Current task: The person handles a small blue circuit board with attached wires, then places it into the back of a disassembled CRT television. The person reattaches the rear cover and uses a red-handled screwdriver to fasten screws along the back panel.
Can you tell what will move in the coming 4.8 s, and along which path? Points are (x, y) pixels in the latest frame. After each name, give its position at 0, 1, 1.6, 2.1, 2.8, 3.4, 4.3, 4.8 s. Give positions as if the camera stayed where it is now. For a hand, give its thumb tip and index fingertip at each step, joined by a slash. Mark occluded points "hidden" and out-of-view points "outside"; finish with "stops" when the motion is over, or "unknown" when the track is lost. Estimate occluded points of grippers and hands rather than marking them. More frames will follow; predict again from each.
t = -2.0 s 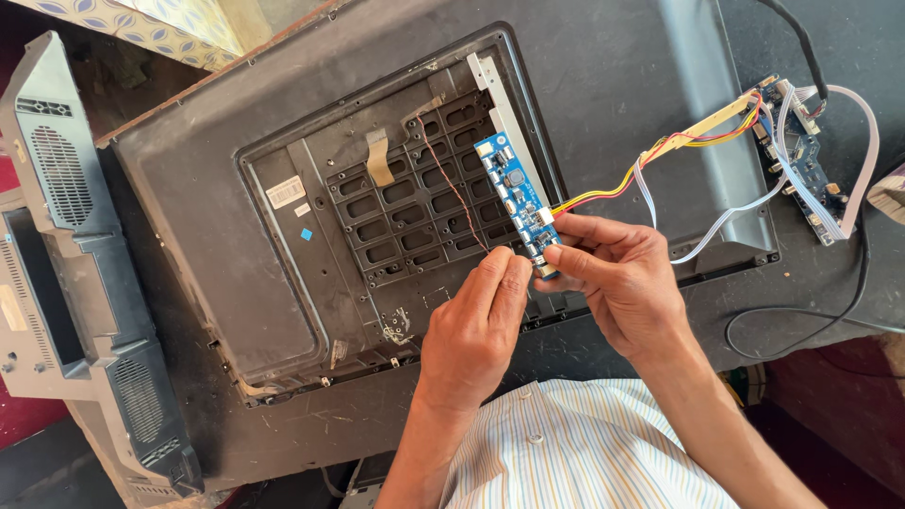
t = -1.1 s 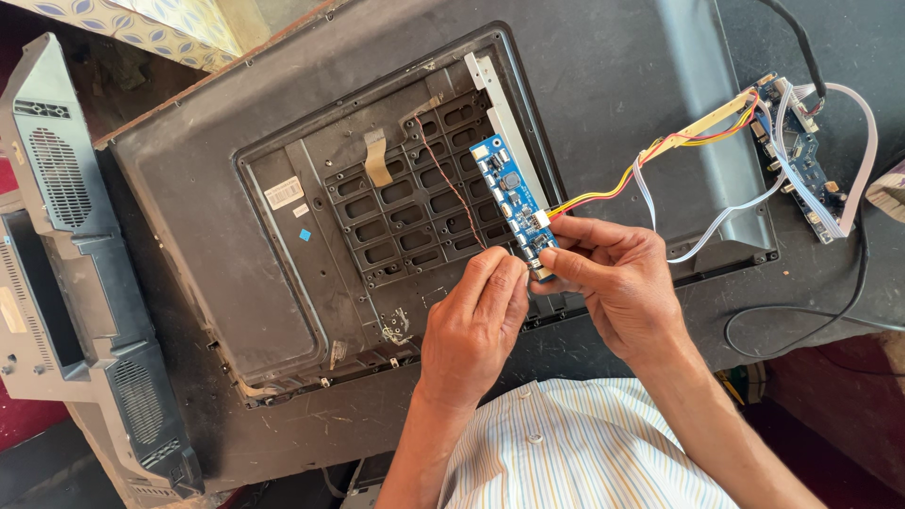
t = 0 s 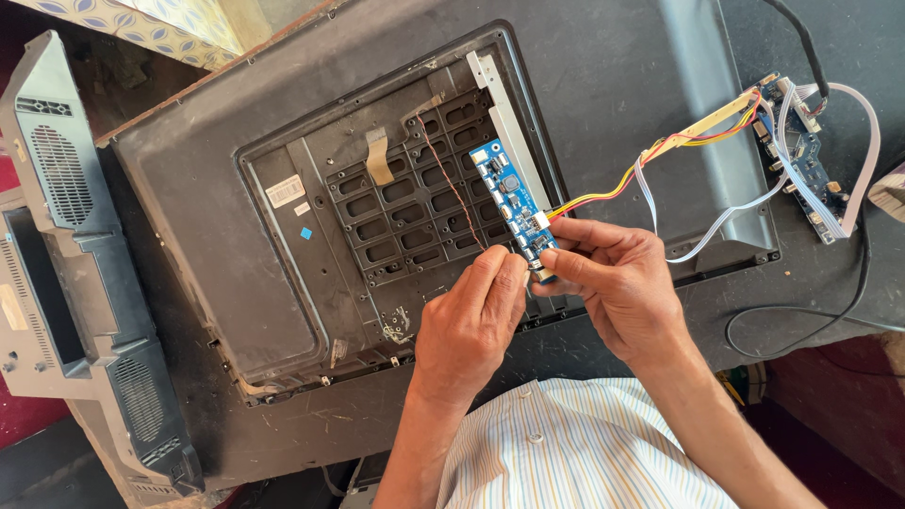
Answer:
small blue circuit board with wires: (513, 208) (518, 206) (514, 206) (516, 210) (502, 228) (504, 223) stops
right hand: (555, 253)/(545, 224) (549, 257)/(546, 226) (554, 256)/(547, 228) (560, 253)/(547, 229) (554, 251)/(519, 237) (553, 251)/(523, 234) (546, 254)/(525, 238) (549, 254)/(534, 237)

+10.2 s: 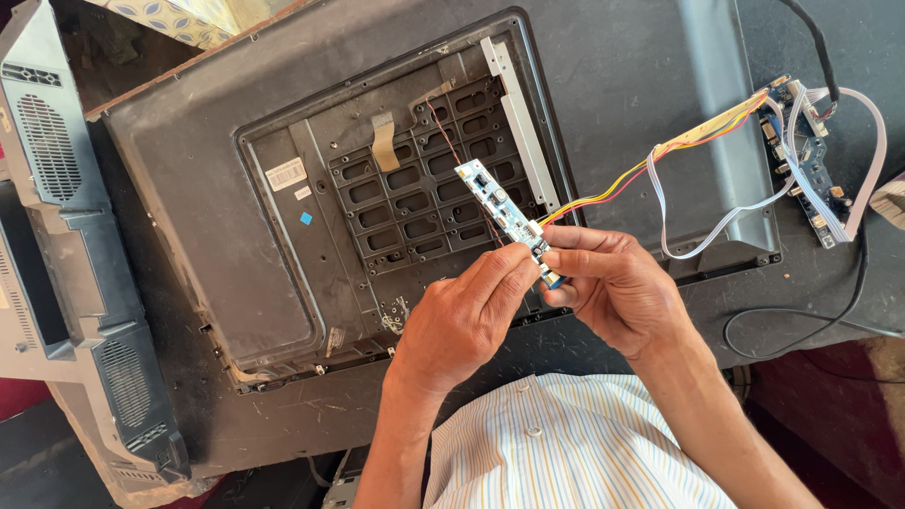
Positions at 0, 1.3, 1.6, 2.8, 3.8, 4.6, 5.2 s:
small blue circuit board with wires: (508, 219) (505, 220) (505, 219) (502, 220) (513, 208) (515, 201) (520, 203)
right hand: (555, 250)/(531, 234) (550, 248)/(527, 234) (547, 248)/(526, 232) (545, 249)/(524, 233) (552, 252)/(547, 228) (552, 253)/(545, 223) (557, 258)/(550, 228)

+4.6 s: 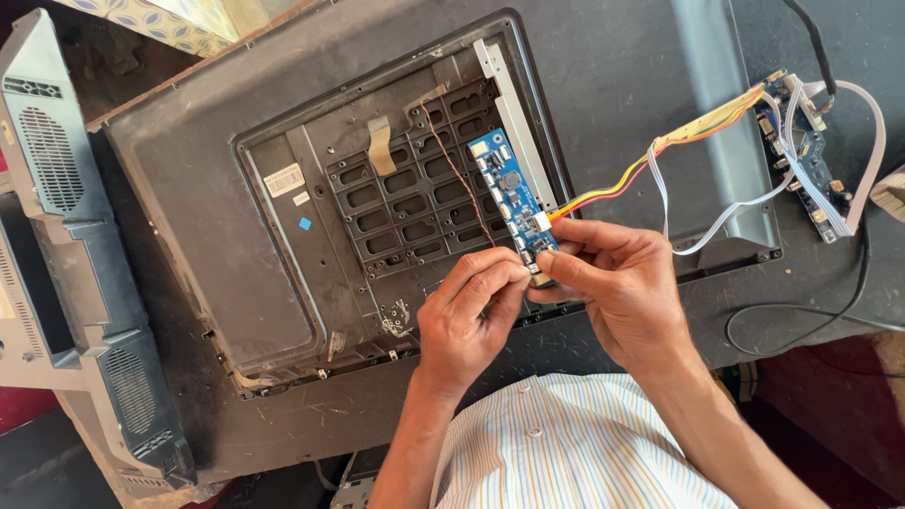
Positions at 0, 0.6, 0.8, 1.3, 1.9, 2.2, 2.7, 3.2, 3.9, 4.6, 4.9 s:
small blue circuit board with wires: (513, 202) (519, 203) (517, 206) (526, 210) (527, 209) (523, 210) (520, 206) (523, 201) (522, 210) (558, 181) (544, 178)
thin red and black twisted wire: (461, 178) (465, 178) (464, 179) (468, 177) (466, 178) (465, 177) (461, 179) (464, 181) (460, 182) (458, 214) (458, 214)
left hand: (528, 276)/(521, 267) (528, 277)/(524, 264) (529, 279)/(525, 267) (543, 279)/(539, 261) (548, 286)/(547, 263) (544, 282)/(542, 263) (539, 282)/(537, 264) (531, 269)/(531, 253) (531, 265)/(520, 239) (443, 317)/(433, 289) (448, 330)/(440, 306)
right hand: (550, 253)/(543, 224) (556, 258)/(548, 229) (557, 260)/(548, 233) (571, 245)/(543, 223) (571, 245)/(548, 224) (569, 243)/(543, 224) (571, 244)/(553, 225) (568, 246)/(555, 221) (561, 252)/(553, 226) (592, 208)/(591, 175) (579, 210)/(589, 168)

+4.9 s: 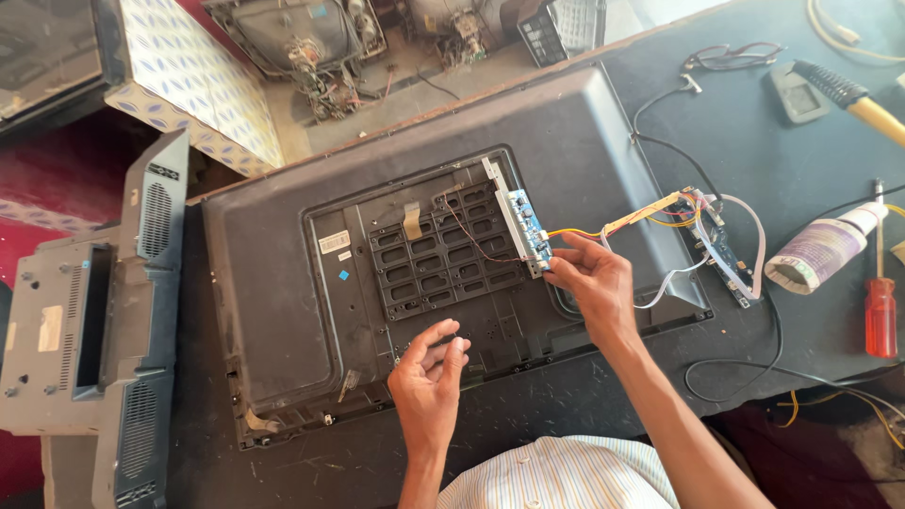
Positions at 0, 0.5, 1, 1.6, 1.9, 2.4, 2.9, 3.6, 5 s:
small blue circuit board with wires: (532, 230) (546, 252) (534, 257) stops
thin green circuit strip: hidden hidden hidden hidden (458, 398) (458, 398) (441, 374) (446, 362) (451, 366)
left hand: (458, 342)/(452, 325) (462, 355)/(456, 338) (533, 398)/(534, 369) outside outside outside (433, 379)/(420, 371) (436, 360)/(422, 372) (437, 379)/(430, 364)
right hand: (557, 261)/(562, 235) (549, 291)/(571, 263) (538, 321)/(551, 292) (659, 304)/(669, 277) (694, 284)/(703, 260) (618, 309)/(617, 292) (464, 373)/(467, 360) (467, 352)/(480, 353) (478, 374)/(469, 363)

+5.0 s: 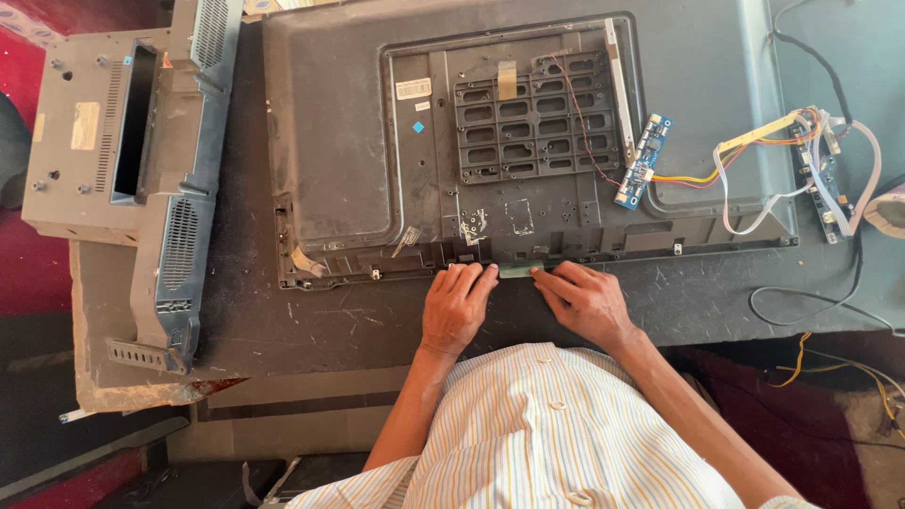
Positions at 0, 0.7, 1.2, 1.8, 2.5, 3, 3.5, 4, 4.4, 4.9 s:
left hand: (495, 283)/(493, 266) (488, 293)/(497, 275) (491, 290)/(497, 276) (497, 287)/(499, 277) (508, 277)/(502, 271) (503, 275)/(500, 272) (500, 272)/(496, 270) (510, 259)/(491, 268) (509, 257)/(490, 269) (502, 255)/(489, 270)
right hand: (539, 285)/(534, 272) (540, 284)/(535, 276) (542, 284)/(540, 278) (541, 277)/(541, 272) (542, 277)/(543, 273) (544, 278)/(547, 274) (549, 276)/(550, 270) (543, 258)/(555, 256) stops

